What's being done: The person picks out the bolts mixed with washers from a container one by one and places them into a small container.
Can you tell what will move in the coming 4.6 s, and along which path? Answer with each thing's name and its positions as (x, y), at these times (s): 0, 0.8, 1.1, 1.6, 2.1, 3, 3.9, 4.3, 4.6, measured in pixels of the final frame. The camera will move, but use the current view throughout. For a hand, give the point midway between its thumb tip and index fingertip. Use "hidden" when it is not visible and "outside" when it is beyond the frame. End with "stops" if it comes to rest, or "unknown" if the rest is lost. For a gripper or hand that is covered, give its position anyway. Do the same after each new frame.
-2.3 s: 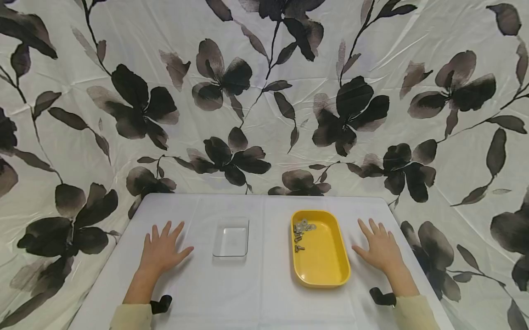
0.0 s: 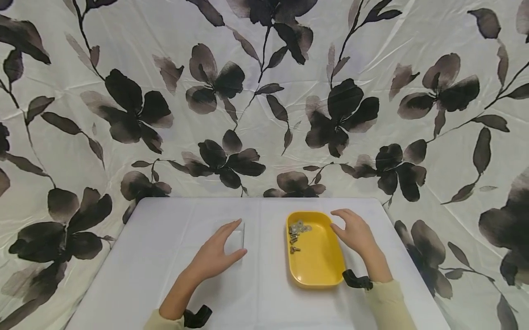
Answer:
short silver bolt: (297, 249) (297, 249) (297, 249) (297, 249) (297, 249) (296, 249) (296, 247) (298, 240) (295, 232)
left hand: (237, 234) (262, 240) (268, 246) (276, 253) (282, 255) (285, 258) (284, 257) (266, 260) (237, 255)
right hand: (323, 219) (314, 217) (309, 218) (300, 227) (290, 241) (290, 248) (291, 249) (293, 240) (290, 231)

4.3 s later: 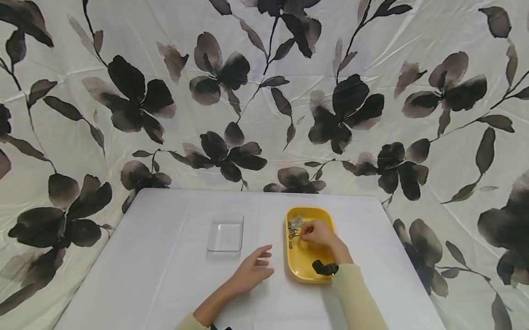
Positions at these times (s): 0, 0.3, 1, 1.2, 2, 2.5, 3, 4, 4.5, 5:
short silver bolt: (298, 236) (295, 227) (278, 212) (272, 211) (247, 212) (236, 218) (227, 221) (217, 246) stops
left hand: (265, 254) (237, 248) (204, 230) (198, 229) (202, 232) (204, 235) (205, 234) (205, 237) (202, 231) (227, 228)
right hand: (293, 235) (291, 226) (272, 214) (267, 213) (243, 213) (232, 218) (224, 220) (226, 223) (241, 216) (261, 211)

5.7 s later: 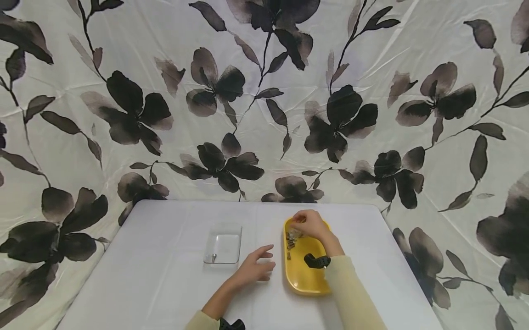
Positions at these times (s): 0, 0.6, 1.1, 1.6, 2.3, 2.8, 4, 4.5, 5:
thin silver bolt: hidden (294, 241) (294, 241) (294, 241) (294, 241) (294, 233) (256, 211) (244, 211) (236, 215)
left hand: (267, 252) (277, 258) (280, 260) (281, 260) (280, 261) (277, 258) (202, 231) (196, 236) (202, 242)
right hand: (283, 222) (288, 227) (288, 237) (287, 239) (289, 243) (289, 231) (255, 213) (244, 213) (235, 216)

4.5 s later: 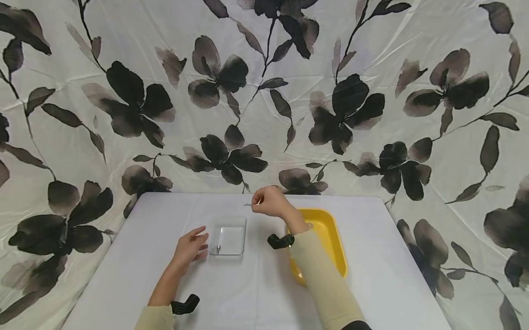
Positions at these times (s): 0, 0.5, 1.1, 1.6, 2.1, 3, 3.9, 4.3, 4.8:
thin silver bolt: (248, 204) (241, 208) (235, 212) (222, 240) stops
left hand: (200, 229) (206, 234) (207, 236) (207, 236) (203, 233) (243, 222) (277, 236) (282, 242) (284, 248)
right hand: (247, 206) (239, 210) (234, 215) (227, 219) (241, 218) (270, 215) (293, 220) (296, 222) (295, 224)

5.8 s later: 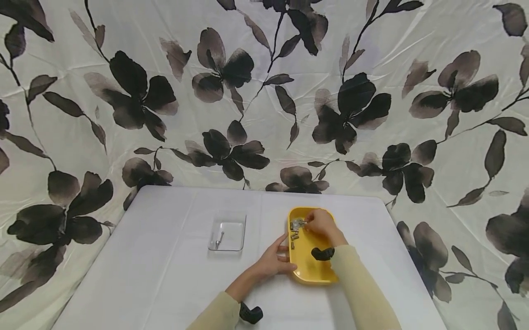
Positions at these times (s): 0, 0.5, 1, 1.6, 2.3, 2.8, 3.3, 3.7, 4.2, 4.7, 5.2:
thick silver bolt: (303, 224) (302, 216) (294, 208) (270, 206) (248, 209) (241, 211) (234, 215) (235, 224) stops
left hand: (284, 246) (277, 247) (253, 239) (209, 228) (203, 228) (207, 229) (207, 229) (207, 230) (207, 227) (220, 219) (252, 226)
right hand: (297, 223) (295, 217) (286, 209) (263, 207) (241, 210) (234, 212) (227, 215) (223, 220) (229, 221) (246, 217) (264, 213)

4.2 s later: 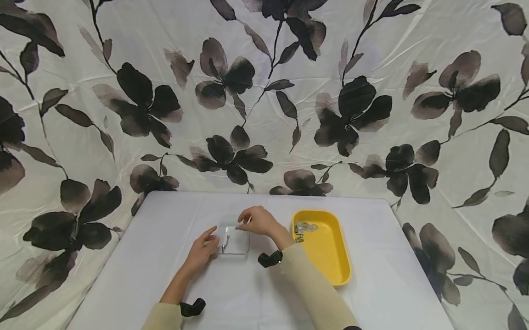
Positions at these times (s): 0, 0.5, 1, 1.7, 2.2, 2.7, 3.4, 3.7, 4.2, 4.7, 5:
silver bolt: (300, 239) (300, 239) (300, 239) (300, 239) (300, 239) (300, 239) (300, 239) (300, 240) (300, 238) (295, 227) (288, 222)
left hand: (212, 231) (224, 222) (256, 229) (280, 241) (285, 251) (289, 255) (290, 255) (289, 255) (279, 255) (249, 257) (228, 256)
right hand: (233, 224) (250, 220) (267, 216) (290, 219) (293, 232) (294, 238) (294, 240) (294, 242) (295, 238) (291, 228) (283, 224)

